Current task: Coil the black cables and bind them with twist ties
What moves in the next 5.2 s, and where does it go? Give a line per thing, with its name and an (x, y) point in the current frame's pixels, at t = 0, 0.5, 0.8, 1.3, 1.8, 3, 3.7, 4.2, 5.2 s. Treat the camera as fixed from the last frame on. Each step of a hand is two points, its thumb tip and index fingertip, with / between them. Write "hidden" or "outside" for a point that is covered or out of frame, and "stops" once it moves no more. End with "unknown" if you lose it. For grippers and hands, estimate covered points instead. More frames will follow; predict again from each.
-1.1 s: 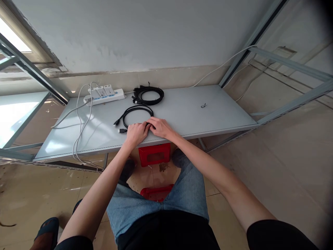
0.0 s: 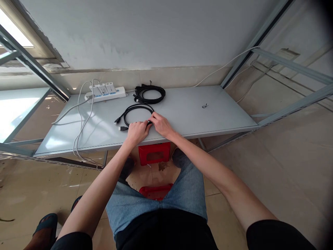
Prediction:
right hand: (152, 121)/(147, 122) (152, 126)/(148, 123) (151, 125)/(149, 124) (153, 119)/(155, 121) (152, 119)/(156, 124) (151, 117)/(151, 120) (151, 120)/(152, 124) (154, 124)/(148, 120) (151, 120)/(151, 122)

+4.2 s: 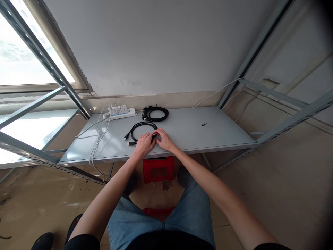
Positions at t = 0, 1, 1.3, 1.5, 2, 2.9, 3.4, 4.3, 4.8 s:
left hand: (154, 139)/(153, 138) (154, 139)/(153, 138) (155, 139)/(154, 138) (154, 138)/(154, 139) (153, 137)/(154, 139) (150, 136)/(152, 140) (147, 138)/(151, 136) stops
right hand: (158, 139)/(153, 135) (155, 135)/(156, 137) (153, 135)/(156, 136) (153, 135)/(156, 136) (153, 138)/(155, 138) (155, 139)/(151, 142) (151, 138)/(155, 141) (154, 135)/(155, 139) (157, 137)/(158, 139)

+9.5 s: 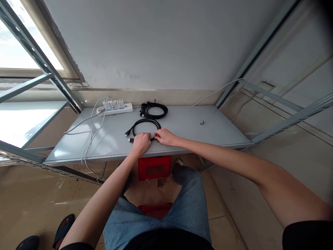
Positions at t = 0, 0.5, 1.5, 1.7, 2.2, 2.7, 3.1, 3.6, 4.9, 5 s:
coiled black cable: (147, 129) (147, 129) (147, 129) (146, 130) (147, 130) (146, 129) (146, 130) (156, 137) (142, 134) (142, 134)
left hand: (147, 138)/(149, 140) (147, 138)/(149, 139) (149, 138)/(149, 140) (147, 138)/(148, 139) (147, 138)/(148, 140) (146, 137)/(147, 140) (147, 137)/(148, 140) (158, 151)/(152, 152) (148, 143)/(145, 144) (147, 143)/(147, 144)
right hand: (156, 138)/(156, 141) (157, 137)/(157, 140) (158, 141)/(157, 144) (157, 140)/(157, 140) (164, 127)/(167, 131) (168, 131)/(169, 134) (197, 129)/(194, 123) (200, 126)/(199, 123) (199, 128)/(197, 129) (199, 129)/(197, 129)

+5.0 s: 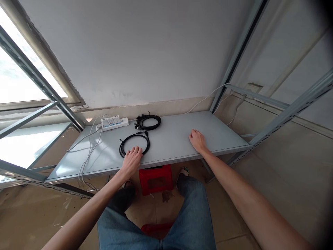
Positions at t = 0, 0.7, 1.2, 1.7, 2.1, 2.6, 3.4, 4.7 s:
coiled black cable: (135, 146) (143, 142) stops
left hand: (141, 154)/(141, 155) (148, 152)/(147, 153) (151, 149)/(147, 151) stops
right hand: (192, 135)/(191, 136) (186, 137)/(183, 138) (152, 138)/(151, 138) (151, 144)/(150, 144) (150, 145)/(149, 145) (150, 139)/(148, 139) (147, 143)/(152, 140) (145, 139)/(153, 140)

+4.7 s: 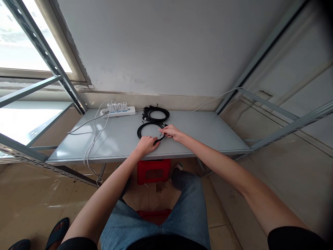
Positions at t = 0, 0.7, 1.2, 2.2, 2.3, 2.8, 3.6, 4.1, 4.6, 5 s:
left hand: (160, 142)/(155, 143) (159, 141)/(156, 139) (159, 141)/(154, 142) (158, 142)/(154, 143) (158, 141)/(154, 143) (158, 141)/(155, 141) (158, 140)/(154, 142) (159, 141)/(158, 135) (158, 141)/(158, 137) (159, 141)/(156, 137)
right hand: (155, 131)/(163, 133) (155, 141)/(158, 139) (161, 139)/(162, 137) (160, 131)/(160, 131) (158, 130)/(157, 130) (154, 133)/(153, 131) (161, 128)/(159, 130) (161, 134)/(160, 134) (161, 133)/(159, 134) (162, 139)/(160, 140)

